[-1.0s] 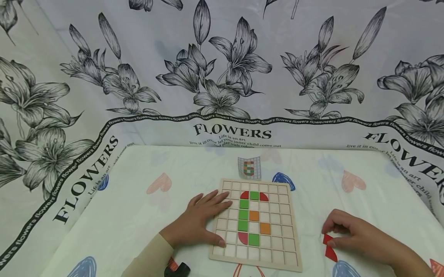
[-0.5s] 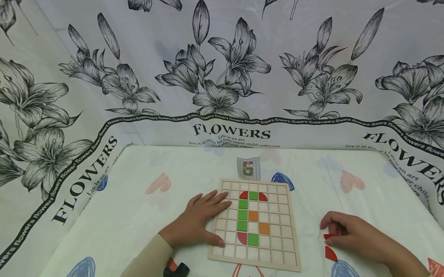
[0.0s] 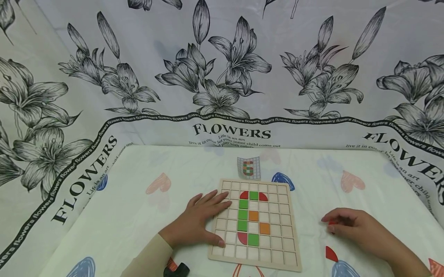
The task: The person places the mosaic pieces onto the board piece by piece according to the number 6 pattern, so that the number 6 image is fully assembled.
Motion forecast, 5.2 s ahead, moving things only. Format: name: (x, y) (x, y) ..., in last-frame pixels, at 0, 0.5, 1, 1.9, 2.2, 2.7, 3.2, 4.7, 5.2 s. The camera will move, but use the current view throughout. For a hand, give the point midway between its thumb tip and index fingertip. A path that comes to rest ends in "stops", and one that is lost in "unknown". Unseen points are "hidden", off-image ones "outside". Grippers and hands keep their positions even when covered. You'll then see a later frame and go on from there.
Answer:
red quarter-circle mosaic tile: (333, 223) (328, 223) (327, 212) (312, 214) (302, 210) (281, 204) (268, 205) (263, 216) (264, 217)
right hand: (323, 226) (324, 222) (323, 213) (306, 214) (297, 209) (277, 202) (262, 203) (258, 212) (258, 209)

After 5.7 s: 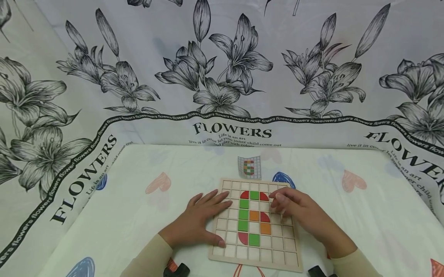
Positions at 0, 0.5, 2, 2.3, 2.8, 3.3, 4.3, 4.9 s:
red quarter-circle mosaic tile: (332, 255) (332, 255) (332, 255) (332, 255) (332, 255) (332, 252) (325, 239) (304, 236)
right hand: (269, 197) (282, 186) (323, 209) (323, 225) (325, 248) (329, 253) (324, 238) (300, 235)

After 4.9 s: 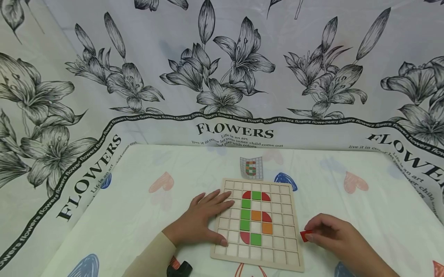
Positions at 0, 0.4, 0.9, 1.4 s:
red quarter-circle mosaic tile: (305, 235) (288, 237) (270, 240) (267, 240)
right hand: (301, 235) (285, 237) (266, 238) (263, 238)

